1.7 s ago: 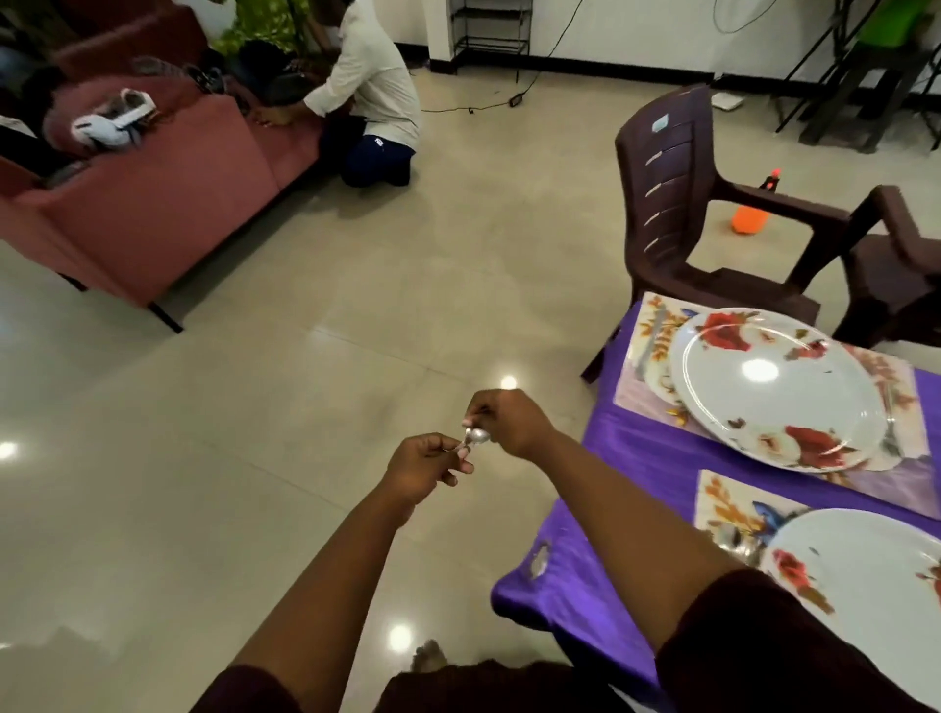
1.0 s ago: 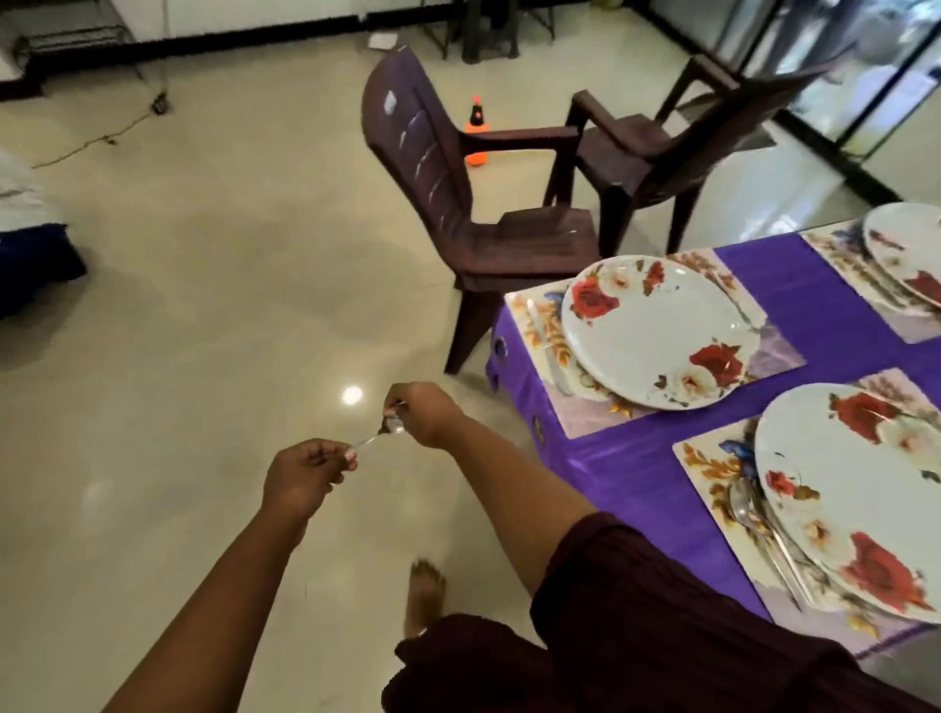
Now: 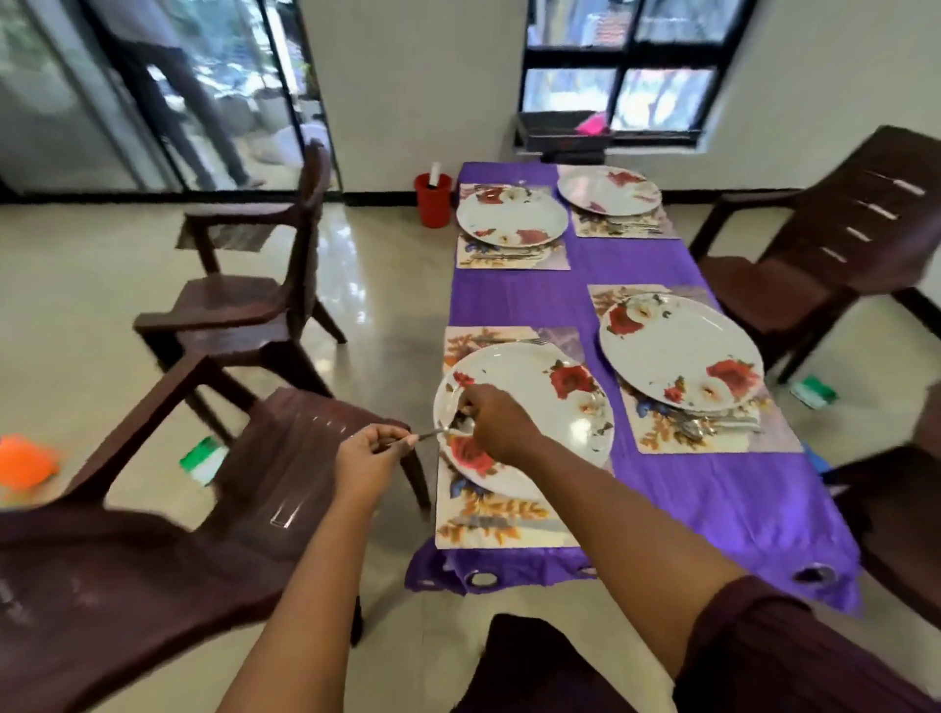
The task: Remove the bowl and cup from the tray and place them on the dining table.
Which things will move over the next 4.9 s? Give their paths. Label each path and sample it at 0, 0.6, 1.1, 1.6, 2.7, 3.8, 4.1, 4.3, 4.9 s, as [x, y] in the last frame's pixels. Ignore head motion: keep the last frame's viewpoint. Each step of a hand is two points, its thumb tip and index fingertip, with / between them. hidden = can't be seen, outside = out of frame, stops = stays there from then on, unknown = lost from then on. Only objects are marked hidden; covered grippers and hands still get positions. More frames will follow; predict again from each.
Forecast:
metal spoon: [435, 432] [504, 318] [519, 324] stops
left hand: [417, 444]/[408, 442] [467, 322]/[463, 315] [478, 318]/[476, 313] [479, 322]/[476, 320] [486, 320]/[478, 319] [489, 320]/[477, 297] [537, 376]/[509, 338] [602, 436]/[573, 395] outside
right hand: [474, 422]/[464, 412] [541, 317]/[544, 314] [551, 324]/[550, 325] [551, 325]/[551, 330] [555, 327]/[555, 329] [570, 343]/[584, 334] [611, 423]/[635, 393] [683, 475]/[715, 438] outside

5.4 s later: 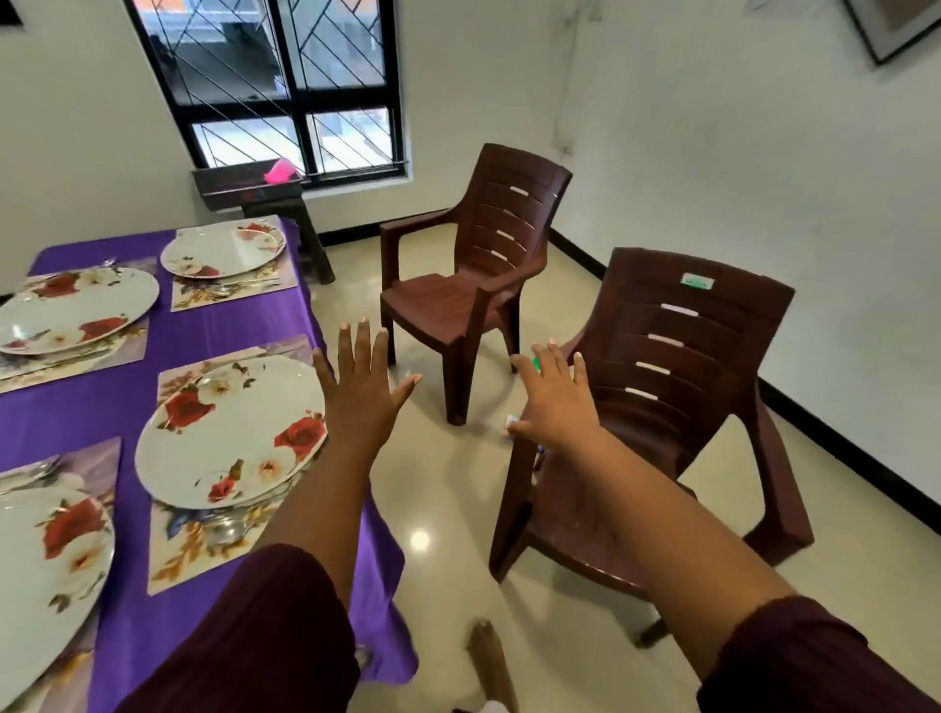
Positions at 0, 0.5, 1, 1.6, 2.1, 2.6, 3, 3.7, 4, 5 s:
left hand: [415, 374]/[377, 331] [395, 300]/[357, 289] [349, 273]/[306, 274] [319, 191]/[301, 209] [289, 192]/[287, 188] [264, 172]/[265, 168] [242, 164]/[241, 159] [257, 142]/[257, 136] [256, 138]/[256, 136] [262, 164]/[257, 168]
right hand: [502, 420]/[514, 352] [447, 285]/[454, 273] [383, 267]/[388, 261] [369, 182]/[374, 185] [346, 179]/[341, 180] [310, 153]/[309, 156] [286, 146]/[286, 149] [290, 132]/[289, 133] [293, 134]/[292, 135] [286, 160]/[287, 161]

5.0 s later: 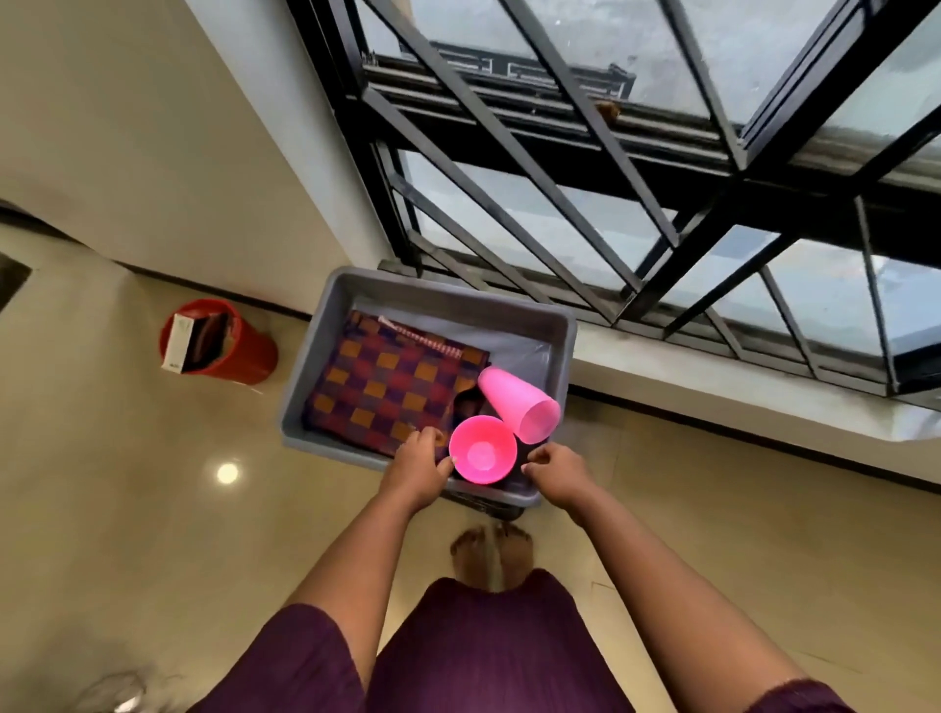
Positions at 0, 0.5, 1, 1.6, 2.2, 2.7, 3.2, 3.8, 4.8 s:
pink plastic bowl: [482, 448] [482, 449] [482, 454] [478, 461] [422, 441] [284, 501] outside outside outside
left hand: [451, 458]/[437, 441] [467, 448]/[452, 427] [447, 461]/[459, 435] [440, 476]/[447, 435] [397, 477]/[394, 422] [229, 513]/[238, 505] outside outside outside
right hand: [528, 469]/[530, 471] [497, 444]/[531, 446] [508, 469]/[514, 448] [512, 478]/[502, 447] [452, 415]/[450, 416] [320, 465]/[322, 462] [103, 675]/[106, 664] outside outside

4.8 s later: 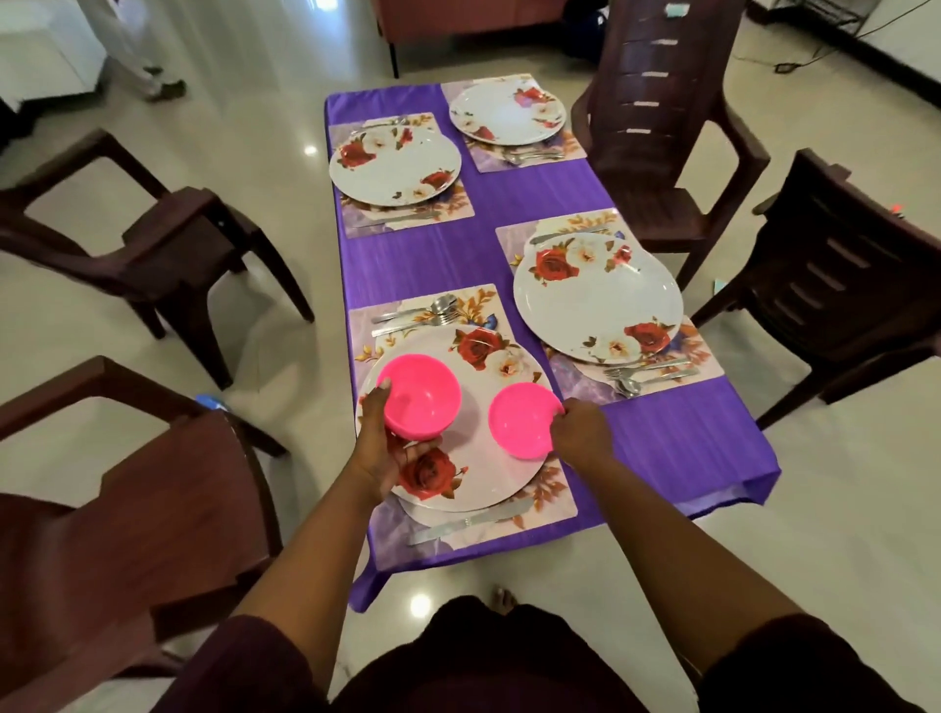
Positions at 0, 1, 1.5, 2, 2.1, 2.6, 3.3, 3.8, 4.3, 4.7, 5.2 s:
pink plastic bowl: [526, 420] [530, 415] [505, 412] [513, 425] [513, 426] [526, 436] stops
pink plastic bowl: [418, 394] [414, 397] [360, 375] [398, 373] [398, 375] [343, 350] [343, 297] [372, 251] [400, 212] [423, 168] [431, 167]
pink plastic bowl: hidden hidden hidden hidden hidden hidden hidden [337, 243] [366, 208] [382, 152] [404, 99]
left hand: [392, 383]/[405, 391] [387, 380]/[399, 392] [328, 352]/[353, 365] [366, 350]/[396, 364] [366, 348]/[394, 364] [297, 321]/[331, 334] [295, 263]/[341, 291] [342, 225]/[354, 236] [364, 185]/[374, 196] [374, 130]/[381, 141] [392, 82]/[396, 91]
right hand: [567, 420]/[562, 423] [443, 359]/[438, 372] [469, 425]/[531, 371] [483, 457]/[545, 406] [482, 455]/[545, 403] [364, 339]/[377, 337] [366, 274]/[372, 280] [392, 235]/[396, 240] [408, 211]/[408, 216] [417, 179]/[410, 177] [432, 176]/[431, 179]

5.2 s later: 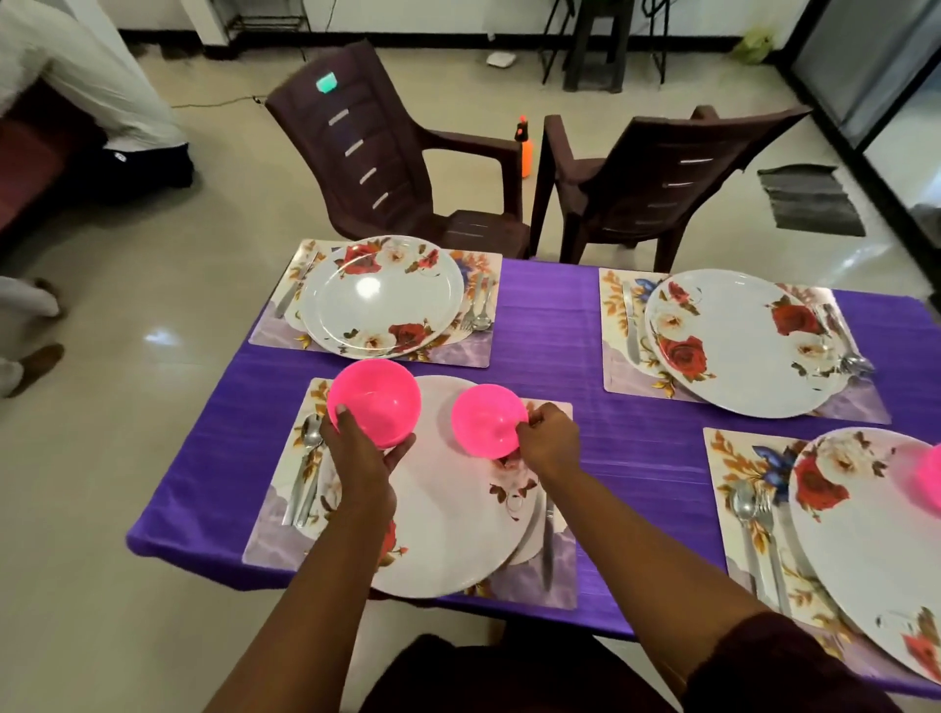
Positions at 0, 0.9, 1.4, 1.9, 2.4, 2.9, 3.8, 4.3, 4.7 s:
pink plastic bowl: [373, 401] [368, 374] [380, 377] [273, 392] [133, 367] [152, 315] [344, 219] [398, 229] [394, 264]
left hand: [347, 404]/[331, 406] [329, 369]/[321, 371] [334, 365]/[338, 360] [196, 384]/[217, 387] [39, 352]/[90, 360] [79, 286]/[113, 292] [304, 168]/[326, 178] [374, 156]/[390, 194] [380, 191]/[392, 224]
right hand: [526, 426]/[527, 429] [524, 426]/[530, 426] [389, 366]/[404, 362] [287, 394]/[290, 396] [140, 359]/[147, 354] [147, 297]/[154, 306] [328, 202]/[331, 210] [363, 204]/[363, 210] [347, 228]/[354, 246]

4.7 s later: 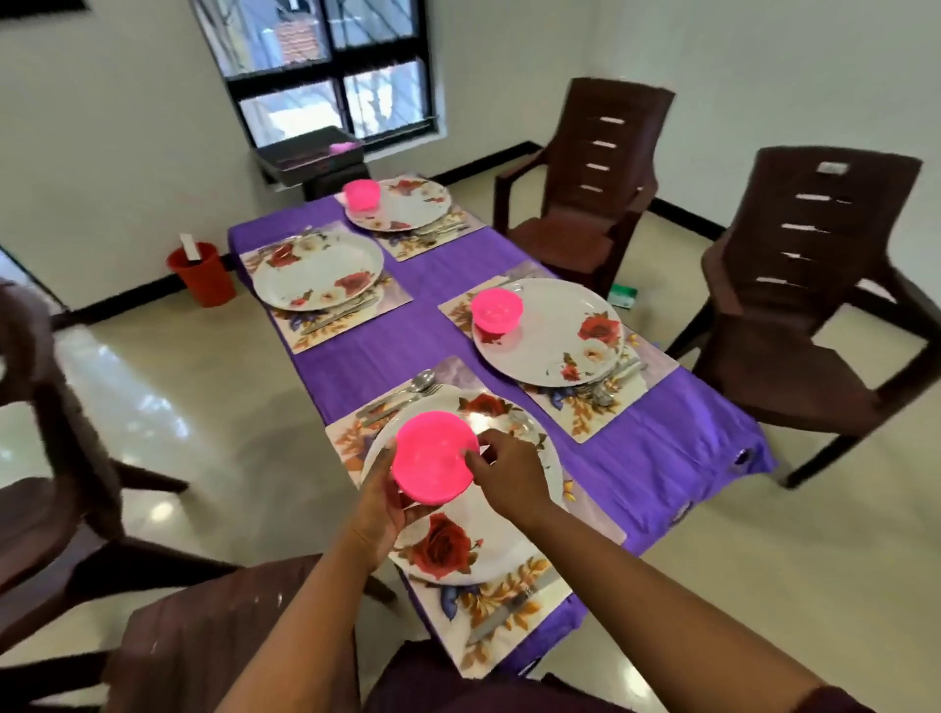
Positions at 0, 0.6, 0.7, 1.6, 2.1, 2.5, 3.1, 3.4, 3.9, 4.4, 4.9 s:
pink plastic bowl: [435, 456] [475, 438] [473, 440] [547, 489] [545, 498] [550, 506] [550, 506] [550, 506] [550, 506] hidden hidden
pink plastic bowl: hidden hidden hidden [428, 406] [427, 391] [422, 383] [373, 356] [353, 331] [323, 272] [342, 255] [355, 258]
left hand: [400, 438]/[414, 440] [441, 399]/[459, 416] [439, 397]/[455, 413] [405, 372]/[421, 382] [399, 360]/[420, 375] [401, 358]/[419, 371] [349, 339]/[359, 342] [324, 315]/[331, 322] [301, 260]/[306, 263] [327, 243]/[332, 244] [339, 248]/[343, 246]
right hand: [468, 443]/[473, 439] [498, 441]/[503, 438] [495, 444]/[498, 440] [554, 503]/[567, 507] [555, 509]/[563, 514] [567, 477]/[583, 487] [404, 360]/[402, 368] [378, 332]/[377, 336] [343, 277]/[345, 277] [359, 257]/[367, 260] [373, 262]/[379, 267]

